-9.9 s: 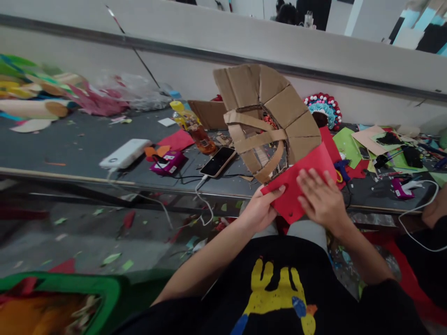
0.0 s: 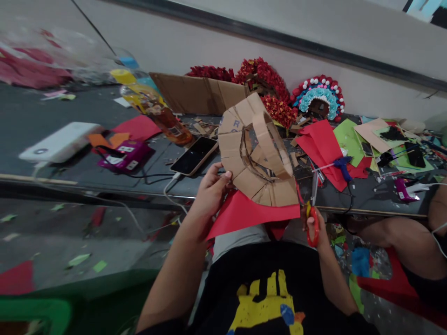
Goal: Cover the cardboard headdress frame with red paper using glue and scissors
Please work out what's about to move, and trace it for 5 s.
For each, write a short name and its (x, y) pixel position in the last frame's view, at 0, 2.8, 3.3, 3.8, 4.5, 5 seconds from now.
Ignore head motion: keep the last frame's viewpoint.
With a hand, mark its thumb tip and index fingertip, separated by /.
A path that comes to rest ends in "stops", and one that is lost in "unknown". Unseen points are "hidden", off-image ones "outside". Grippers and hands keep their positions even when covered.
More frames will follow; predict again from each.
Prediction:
cardboard headdress frame: (257, 156) (250, 187) (264, 197) (277, 205) (265, 151) (245, 155)
red paper sheet: (248, 214) (287, 213) (290, 188) (293, 168) (264, 175) (238, 187)
red and yellow scissors: (312, 212) (342, 198) (327, 166) (310, 129) (285, 126) (299, 165)
left hand: (234, 173)/(229, 166) (269, 251)/(280, 240) (254, 185)/(245, 169) (260, 157)/(268, 165) (240, 175)/(236, 175) (237, 200)/(210, 179)
right hand: (304, 216)/(302, 211) (323, 193)/(329, 189) unknown

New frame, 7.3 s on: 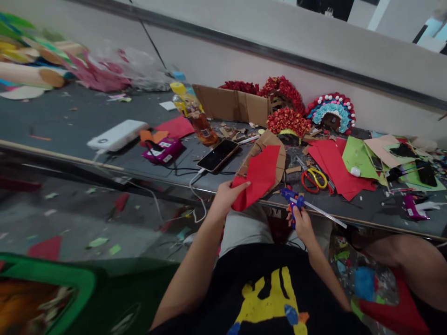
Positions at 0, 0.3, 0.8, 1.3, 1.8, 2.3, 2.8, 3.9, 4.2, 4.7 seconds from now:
cardboard headdress frame: (264, 158) (263, 160) (261, 159) (261, 160) (261, 159) (261, 159) (259, 156) (270, 136) (265, 134) (267, 133)
red paper sheet: (258, 176) (260, 176) (260, 175) (260, 175) (260, 175) (260, 174) (264, 174) (269, 197) stops
blue hot glue gun: (294, 200) (290, 197) (285, 200) (280, 205) (285, 202) (288, 198) (341, 180) (349, 178) stops
right hand: (294, 206)/(288, 208) (290, 203)/(285, 206) (285, 208)/(282, 209) (281, 213)/(279, 213) (285, 210)/(284, 212) (287, 205)/(285, 205) (335, 184)/(340, 182) (290, 201)/(287, 182) (312, 203)/(318, 184) (316, 193)/(317, 174)

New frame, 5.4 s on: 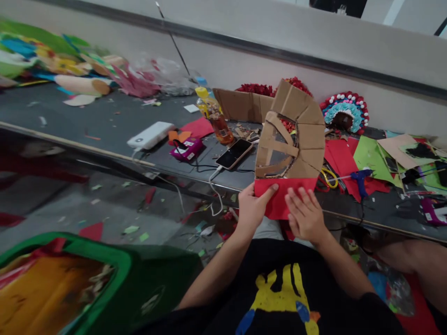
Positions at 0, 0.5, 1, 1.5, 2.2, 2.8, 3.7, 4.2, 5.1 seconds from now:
cardboard headdress frame: (291, 140) (280, 139) (263, 149) (289, 193) (290, 203) (287, 209) (287, 209) (287, 207) (284, 193)
red paper sheet: (283, 196) (281, 195) (273, 193) (262, 166) (263, 175) (267, 176) (266, 176) (266, 176) (252, 164)
left hand: (275, 185)/(270, 184) (266, 182)/(261, 179) (251, 182)/(247, 180) (253, 202)/(260, 188) (255, 213)/(269, 198) (249, 215)/(272, 194) (248, 208)/(272, 194) (252, 211)/(273, 193) (242, 191)/(228, 172)
right hand: (298, 209)/(293, 191) (343, 203)/(342, 187) (295, 218)/(286, 221) (303, 212)/(295, 211) (314, 211)/(310, 206) (307, 225)/(302, 218) (307, 224)/(301, 219) (308, 223)/(303, 217) (318, 219)/(309, 213)

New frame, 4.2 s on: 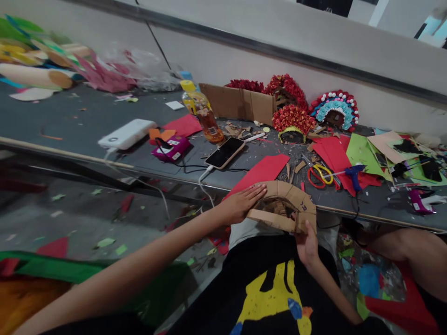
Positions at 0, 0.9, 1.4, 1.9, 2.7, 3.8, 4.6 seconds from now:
cardboard headdress frame: (283, 205) (280, 190) (279, 194) (270, 182) (275, 172) (215, 149) (198, 145)
red paper sheet: (261, 173) (245, 161) (249, 155) (285, 201) (297, 196) (263, 179) (253, 154)
red and yellow scissors: (318, 173) (318, 173) (318, 173) (318, 173) (318, 173) (318, 173) (305, 151)
left hand: (247, 210)/(268, 191) (236, 189)/(219, 170) (246, 193)/(234, 175) (248, 230)/(267, 216) (265, 210)/(279, 200) (249, 194)/(244, 200) (243, 170)/(242, 174)
right hand: (305, 219)/(299, 214) (315, 214)/(306, 209) (317, 208)/(318, 202) (321, 213)/(314, 206) (300, 200)/(303, 202) (310, 188)/(310, 186) (306, 158)/(311, 152)

